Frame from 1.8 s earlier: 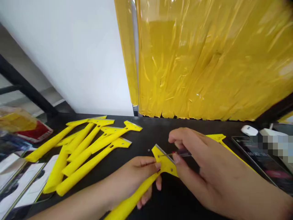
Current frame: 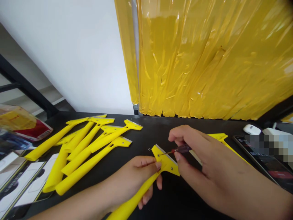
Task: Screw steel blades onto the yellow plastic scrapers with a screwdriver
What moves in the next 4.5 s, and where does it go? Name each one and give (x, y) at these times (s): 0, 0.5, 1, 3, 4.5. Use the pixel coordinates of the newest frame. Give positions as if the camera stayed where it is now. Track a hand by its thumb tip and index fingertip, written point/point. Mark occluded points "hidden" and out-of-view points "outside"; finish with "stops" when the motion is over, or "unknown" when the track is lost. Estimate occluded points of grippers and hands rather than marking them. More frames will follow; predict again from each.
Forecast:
yellow plastic scraper: (145, 186) (144, 184) (138, 177) (149, 154) (149, 156)
red-handled screwdriver: (177, 150) (196, 149) hidden hidden hidden
steel scraper blade: (167, 155) (168, 153) (160, 139) (199, 136) (197, 136)
yellow clamp plate: (166, 161) (166, 159) (159, 147) (162, 151) (161, 152)
left hand: (164, 161)/(161, 183) (162, 159)/(160, 176) (157, 152)/(158, 172) (150, 158)/(158, 145) (151, 159)/(157, 144)
right hand: (178, 152)/(169, 143) (190, 121)/(199, 137) (169, 149)/(164, 148) (196, 136)/(206, 141) (162, 149)/(168, 157)

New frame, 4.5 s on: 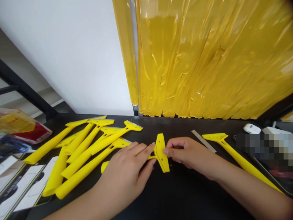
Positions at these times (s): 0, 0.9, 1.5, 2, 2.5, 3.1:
yellow plastic scraper: (150, 157) (149, 159) (149, 158) (149, 159) (149, 157) (147, 152)
red-handled screwdriver: hidden hidden (203, 145) (179, 164) (183, 166) (194, 154)
yellow clamp plate: (162, 153) (200, 139) (200, 144) (200, 144) (200, 144) hidden
left hand: (152, 160)/(157, 145) (152, 161)/(161, 151) (151, 160)/(158, 150) (152, 162)/(158, 150) (152, 160)/(157, 149) (150, 154)/(154, 143)
right hand: (162, 150)/(169, 158) (191, 134)/(200, 140) (209, 117)/(202, 136) (177, 160)/(183, 172) (171, 164)/(178, 173) (211, 145)/(204, 156)

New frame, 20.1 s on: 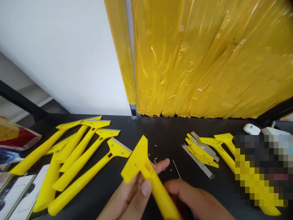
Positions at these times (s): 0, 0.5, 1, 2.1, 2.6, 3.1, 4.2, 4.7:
yellow plastic scraper: (89, 175) (106, 157) (112, 196) (116, 175) (116, 175) (119, 178) (136, 175) (136, 172)
red-handled screwdriver: (179, 174) (179, 174) (190, 206) (154, 159) (156, 146) (158, 147) (168, 155) (174, 145)
small screws and washers: (156, 160) (156, 160) (156, 160) (152, 164) (153, 146) (153, 146) (157, 145) (157, 145)

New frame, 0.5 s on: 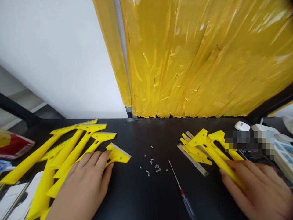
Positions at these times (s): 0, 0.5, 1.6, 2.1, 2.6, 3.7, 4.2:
yellow plastic scraper: (103, 161) (109, 200) (113, 179) (113, 179) (116, 181) (133, 177) (133, 174)
red-handled screwdriver: (182, 191) (180, 202) (147, 159) (149, 146) (148, 146) (161, 155) (165, 144)
small screws and washers: (153, 166) (153, 166) (149, 165) (150, 148) (149, 147) (153, 146) (153, 146)
left hand: (112, 166)/(110, 155) (133, 173)/(127, 174) (123, 148)/(126, 159) (122, 148)/(126, 157) (124, 149)/(128, 161) (136, 150)/(142, 150) (136, 148)/(143, 148)

